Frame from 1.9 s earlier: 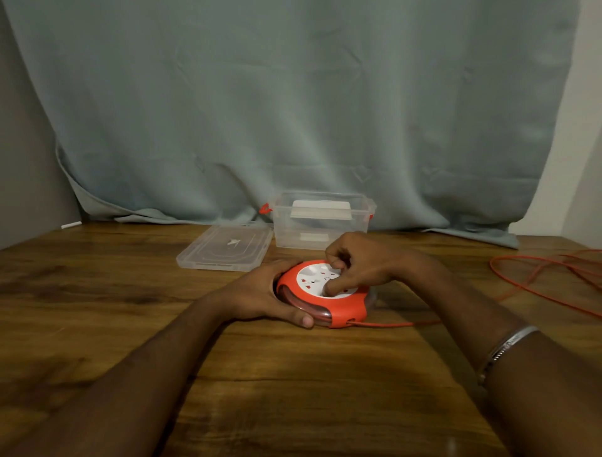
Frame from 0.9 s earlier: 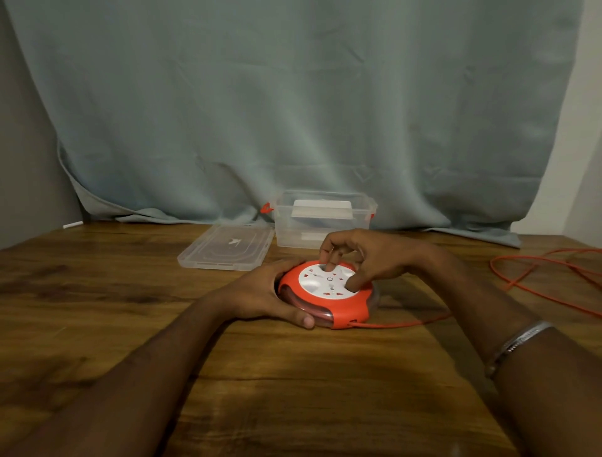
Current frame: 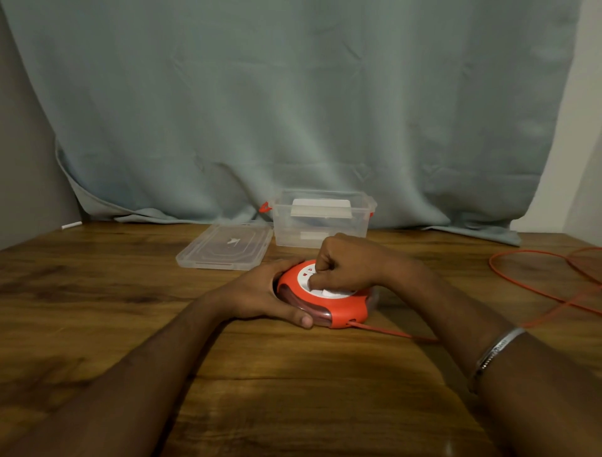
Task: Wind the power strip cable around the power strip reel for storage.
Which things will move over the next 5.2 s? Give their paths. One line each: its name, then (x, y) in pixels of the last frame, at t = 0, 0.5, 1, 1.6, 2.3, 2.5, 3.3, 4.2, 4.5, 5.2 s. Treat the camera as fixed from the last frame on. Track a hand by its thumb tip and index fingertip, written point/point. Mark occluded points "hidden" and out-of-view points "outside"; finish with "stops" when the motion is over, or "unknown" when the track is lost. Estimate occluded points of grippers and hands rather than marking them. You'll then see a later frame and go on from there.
right hand: (310, 280)/(337, 285) (347, 286)/(320, 253) (335, 293)/(334, 266) (310, 281)/(342, 285) (347, 285)/(328, 268) (345, 287)/(333, 266) (314, 287)/(347, 280) (349, 289)/(329, 245) (340, 292)/(328, 249) (311, 283)/(342, 282)

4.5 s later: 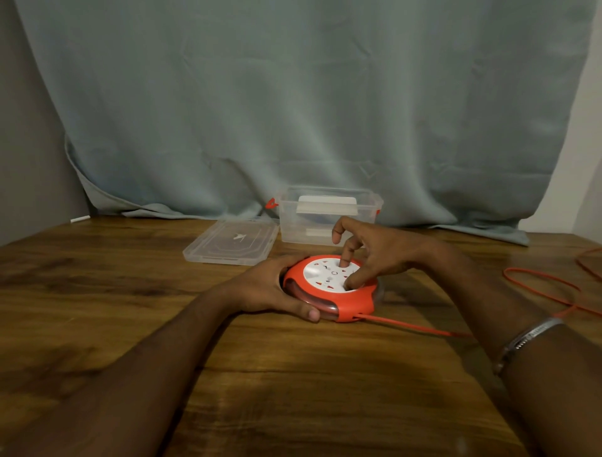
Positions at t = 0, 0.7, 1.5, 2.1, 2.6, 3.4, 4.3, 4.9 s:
right hand: (347, 288)/(335, 245) (317, 279)/(348, 279) (350, 289)/(337, 257) (343, 288)/(349, 271) (322, 281)/(353, 276) (361, 277)/(347, 255) (332, 286)/(354, 271) (309, 272)/(340, 272)

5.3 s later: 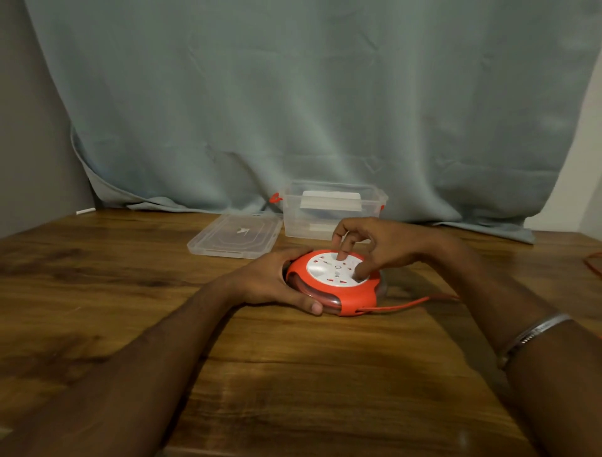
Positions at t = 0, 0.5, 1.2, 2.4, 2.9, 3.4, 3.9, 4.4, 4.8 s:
left hand: (317, 312)/(316, 248) (316, 313)/(316, 248) (321, 310)/(326, 251) (317, 314)/(315, 247) (322, 311)/(331, 251) (324, 302)/(323, 243) (328, 301)/(332, 244) (328, 299)/(331, 246) (324, 302)/(318, 242)
right hand: (357, 277)/(337, 247) (340, 281)/(349, 259) (322, 266)/(336, 263) (336, 279)/(360, 267) (318, 268)/(349, 270) (354, 275)/(340, 245) (334, 274)/(350, 263) (312, 261)/(346, 266) (351, 273)/(335, 255)

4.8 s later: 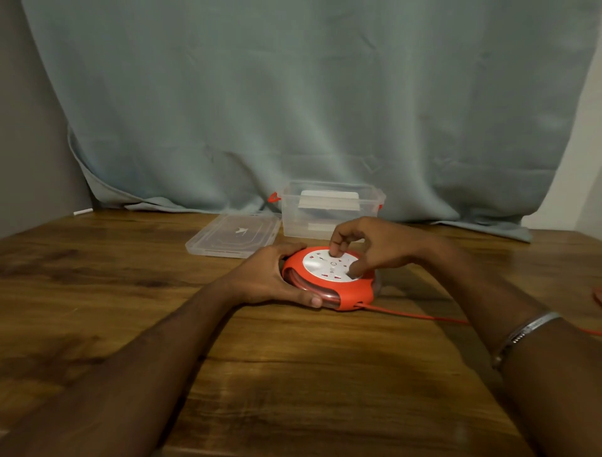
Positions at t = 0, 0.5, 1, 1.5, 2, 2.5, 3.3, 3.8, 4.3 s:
left hand: (323, 301)/(317, 241) (322, 299)/(310, 236) (318, 305)/(310, 239) (324, 306)/(326, 248) (324, 306)/(322, 251) (325, 306)/(331, 249) (320, 307)/(319, 245) (321, 307)/(323, 251) (319, 308)/(319, 246)
right hand: (350, 272)/(333, 254) (336, 276)/(346, 261) (311, 263)/(344, 266) (353, 274)/(333, 248) (336, 276)/(348, 259) (313, 265)/(344, 270) (342, 277)/(344, 254) (320, 267)/(356, 266) (360, 273)/(339, 251)

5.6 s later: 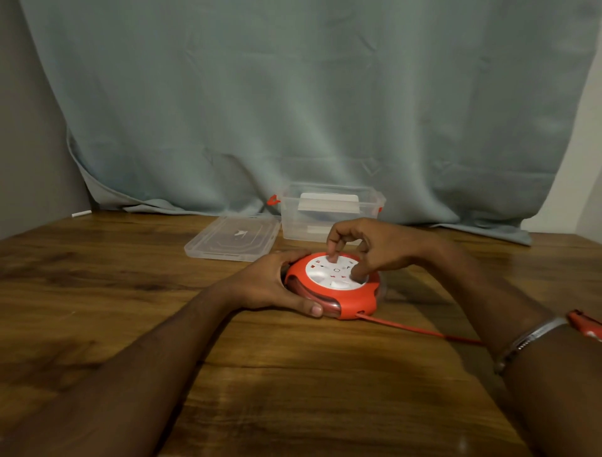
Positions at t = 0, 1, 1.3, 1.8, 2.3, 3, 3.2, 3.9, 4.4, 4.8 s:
left hand: (322, 311)/(322, 253) (320, 312)/(325, 256) (319, 315)/(319, 250) (317, 316)/(318, 251) (320, 311)/(325, 254) (319, 311)/(321, 251) (320, 311)/(323, 253) (319, 313)/(320, 250) (324, 315)/(332, 249) (323, 314)/(332, 247)
right hand: (356, 276)/(335, 256) (320, 271)/(353, 278) (343, 272)/(337, 264) (346, 285)/(349, 262) (333, 280)/(364, 271) (355, 274)/(338, 257) (361, 278)/(339, 253) (336, 281)/(360, 271) (331, 281)/(362, 273) (323, 273)/(353, 274)

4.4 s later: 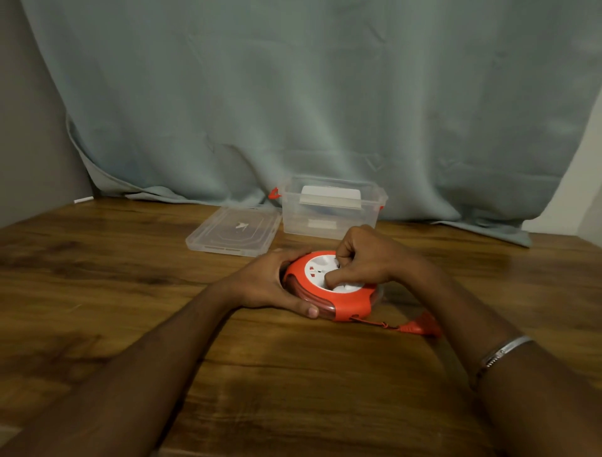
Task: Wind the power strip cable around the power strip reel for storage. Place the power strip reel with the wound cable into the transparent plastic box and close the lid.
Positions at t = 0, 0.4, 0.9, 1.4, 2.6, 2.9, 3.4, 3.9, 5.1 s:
orange and white power strip reel with cable: (332, 285) (334, 285) (333, 287) (331, 280) (350, 335) (350, 335) (350, 335) (350, 335) (376, 168)
transparent plastic box with red latches: (330, 206) (330, 206) (330, 206) (330, 206) (330, 206) (330, 207) (333, 219) (337, 248) (341, 256)
left hand: (321, 317)/(331, 251) (320, 315)/(331, 250) (319, 315)/(324, 250) (324, 310)/(330, 244) (316, 291)/(314, 220) (289, 175)/(290, 187) (288, 198)/(279, 196) (281, 238)/(264, 223) (287, 251)/(271, 219)
right hand: (329, 281)/(360, 276) (321, 273)/(351, 275) (358, 283)/(340, 255) (321, 279)/(346, 265) (342, 221)/(354, 237) (377, 192)/(378, 203) (398, 206)/(391, 202) (408, 237)/(418, 236) (390, 165)/(410, 109)

